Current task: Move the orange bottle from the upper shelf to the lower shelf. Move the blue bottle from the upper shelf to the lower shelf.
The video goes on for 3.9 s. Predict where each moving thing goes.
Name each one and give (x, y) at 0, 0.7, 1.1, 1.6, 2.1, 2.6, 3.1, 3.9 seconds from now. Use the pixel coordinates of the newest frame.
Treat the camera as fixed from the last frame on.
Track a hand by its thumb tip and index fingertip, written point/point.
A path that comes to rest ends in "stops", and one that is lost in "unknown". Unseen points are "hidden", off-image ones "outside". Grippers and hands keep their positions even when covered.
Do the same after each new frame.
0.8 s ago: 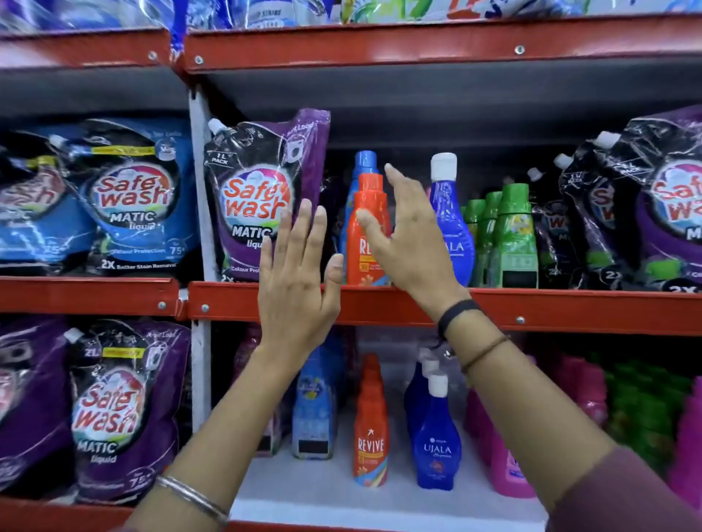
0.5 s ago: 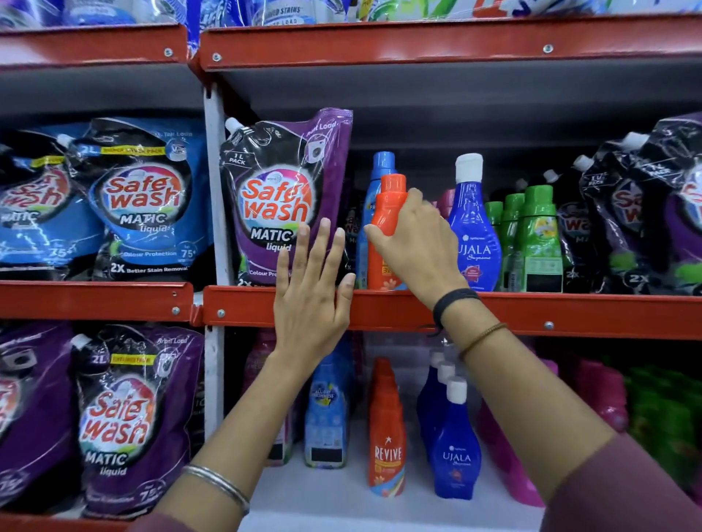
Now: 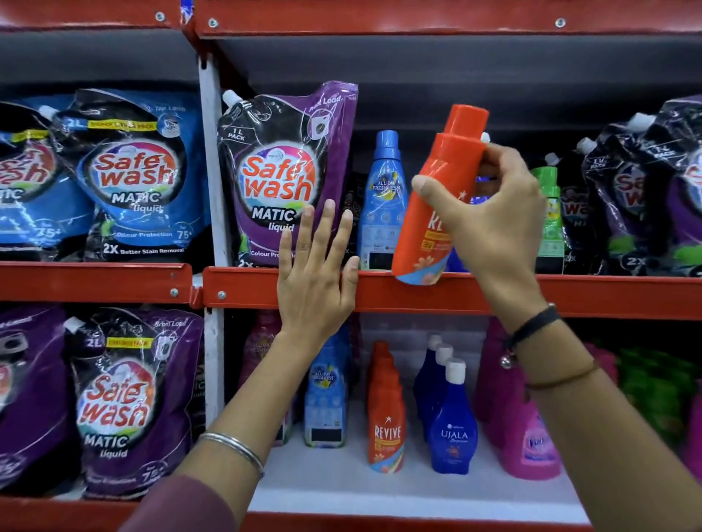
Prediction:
orange Revive bottle: (441, 197) (403, 414) (385, 436) (387, 440) (391, 449) stops
blue Ujala bottle: (480, 197) (480, 197) (480, 197) (480, 197) (480, 197) (481, 204) (543, 258) (468, 445)
left hand: (351, 253)/(342, 210) (359, 255)/(350, 213) (359, 257)/(349, 213) (358, 257)/(348, 215) (421, 258)/(408, 213) (425, 258)/(416, 216) stops
right hand: (418, 169)/(463, 149) (380, 404)/(421, 378) (362, 429)/(401, 402) (369, 433)/(408, 408) (489, 233)/(517, 220) (470, 187)/(489, 173) (543, 230)/(561, 205) (460, 432)/(471, 407)

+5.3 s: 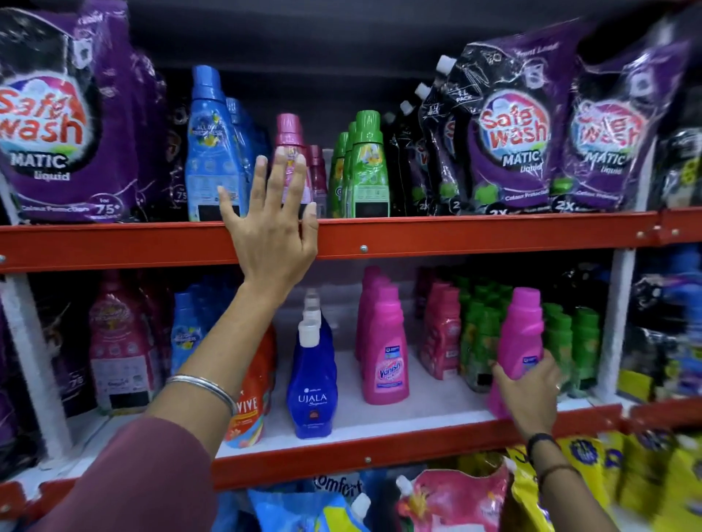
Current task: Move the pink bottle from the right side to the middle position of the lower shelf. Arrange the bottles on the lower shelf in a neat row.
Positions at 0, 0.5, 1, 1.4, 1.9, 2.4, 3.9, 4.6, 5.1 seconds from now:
pink Vanish bottle: (519, 351) (481, 339) (389, 352) (385, 357) (394, 361) stops
left hand: (306, 202)/(297, 158) (306, 203)/(297, 158) (307, 205)/(298, 161) (307, 206)/(297, 161) (378, 345)/(374, 305) (374, 376)/(374, 354) (282, 387)/(302, 364) (202, 408)/(223, 374) (193, 394)/(222, 371)
right hand: (492, 365)/(543, 355) (451, 353)/(506, 348) (366, 368)/(418, 359) (364, 374)/(417, 363) (441, 360)/(425, 359) (440, 368)/(412, 360) (359, 376)/(333, 374) (300, 405)/(287, 383) (269, 390)/(257, 385)

